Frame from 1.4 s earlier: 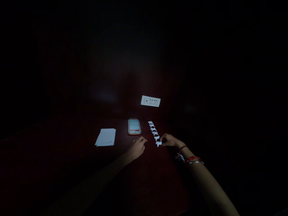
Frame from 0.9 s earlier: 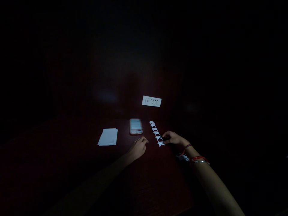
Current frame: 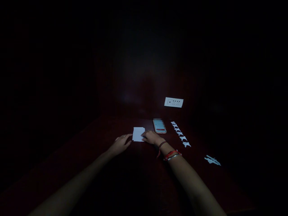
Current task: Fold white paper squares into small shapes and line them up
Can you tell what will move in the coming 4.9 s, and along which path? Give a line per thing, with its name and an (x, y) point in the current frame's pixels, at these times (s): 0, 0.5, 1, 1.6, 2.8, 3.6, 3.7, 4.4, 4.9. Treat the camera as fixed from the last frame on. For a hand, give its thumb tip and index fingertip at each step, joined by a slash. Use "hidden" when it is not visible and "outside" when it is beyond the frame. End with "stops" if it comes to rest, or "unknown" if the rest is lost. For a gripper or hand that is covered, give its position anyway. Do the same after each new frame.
white paper sheet: (139, 134) (139, 133) (139, 134) (139, 134) (154, 151) (159, 156) stops
left hand: (131, 141)/(133, 135) (129, 141)/(133, 134) (131, 139)/(134, 134) (132, 139)/(134, 134) (138, 144)/(139, 141) (150, 160)/(156, 154) (151, 161)/(157, 154) (150, 159)/(155, 153) (150, 159)/(154, 152)
right hand: (143, 140)/(141, 137) (143, 135)/(143, 135) (143, 138)/(143, 138) (143, 138)/(144, 139) (163, 157)/(163, 158) (161, 158)/(159, 144) (161, 157)/(159, 142) (163, 149)/(159, 148) (163, 149)/(159, 144)

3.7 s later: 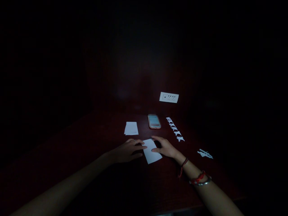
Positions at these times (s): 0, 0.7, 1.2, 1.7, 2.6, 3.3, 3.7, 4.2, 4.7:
right hand: (153, 151)/(151, 136) (156, 143)/(151, 142) (156, 143)/(151, 138) (157, 142)/(154, 135) (154, 151)/(149, 151) (151, 154)/(146, 152) (154, 151)/(148, 148) (152, 154)/(148, 153) (152, 154)/(147, 152)

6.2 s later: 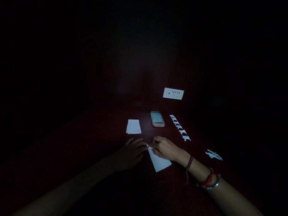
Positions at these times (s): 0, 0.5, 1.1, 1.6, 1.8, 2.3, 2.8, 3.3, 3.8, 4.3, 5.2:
white paper sheet: (159, 160) (158, 160) (161, 161) (161, 163) (162, 164) (164, 163) (163, 159) (160, 153) (167, 156) (166, 157) (168, 163)
left hand: (142, 154)/(149, 149) (143, 155)/(151, 150) (144, 156)/(151, 151) (148, 150)/(148, 148) (148, 152)/(149, 149) (151, 147)/(151, 147) (150, 142)/(152, 144) (147, 139)/(148, 141) (143, 136)/(143, 139) (151, 139)/(152, 141) (155, 143)/(156, 145)
right hand: (153, 150)/(150, 147) (160, 155)/(160, 153) (159, 152)/(159, 147) (157, 153)/(156, 152) (157, 153)/(156, 153) (156, 148)/(154, 149) (160, 146)/(159, 147) (163, 143)/(160, 138) (164, 141)/(163, 144) (162, 143)/(160, 145) (160, 144)/(158, 145)

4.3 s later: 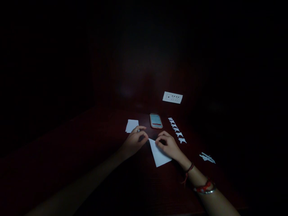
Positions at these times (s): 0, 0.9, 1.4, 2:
white paper sheet: (159, 155) (161, 160) (162, 162) (164, 160)
left hand: (147, 138)/(148, 139) (151, 141)/(152, 143) (151, 142)/(151, 145) (143, 134)/(143, 137)

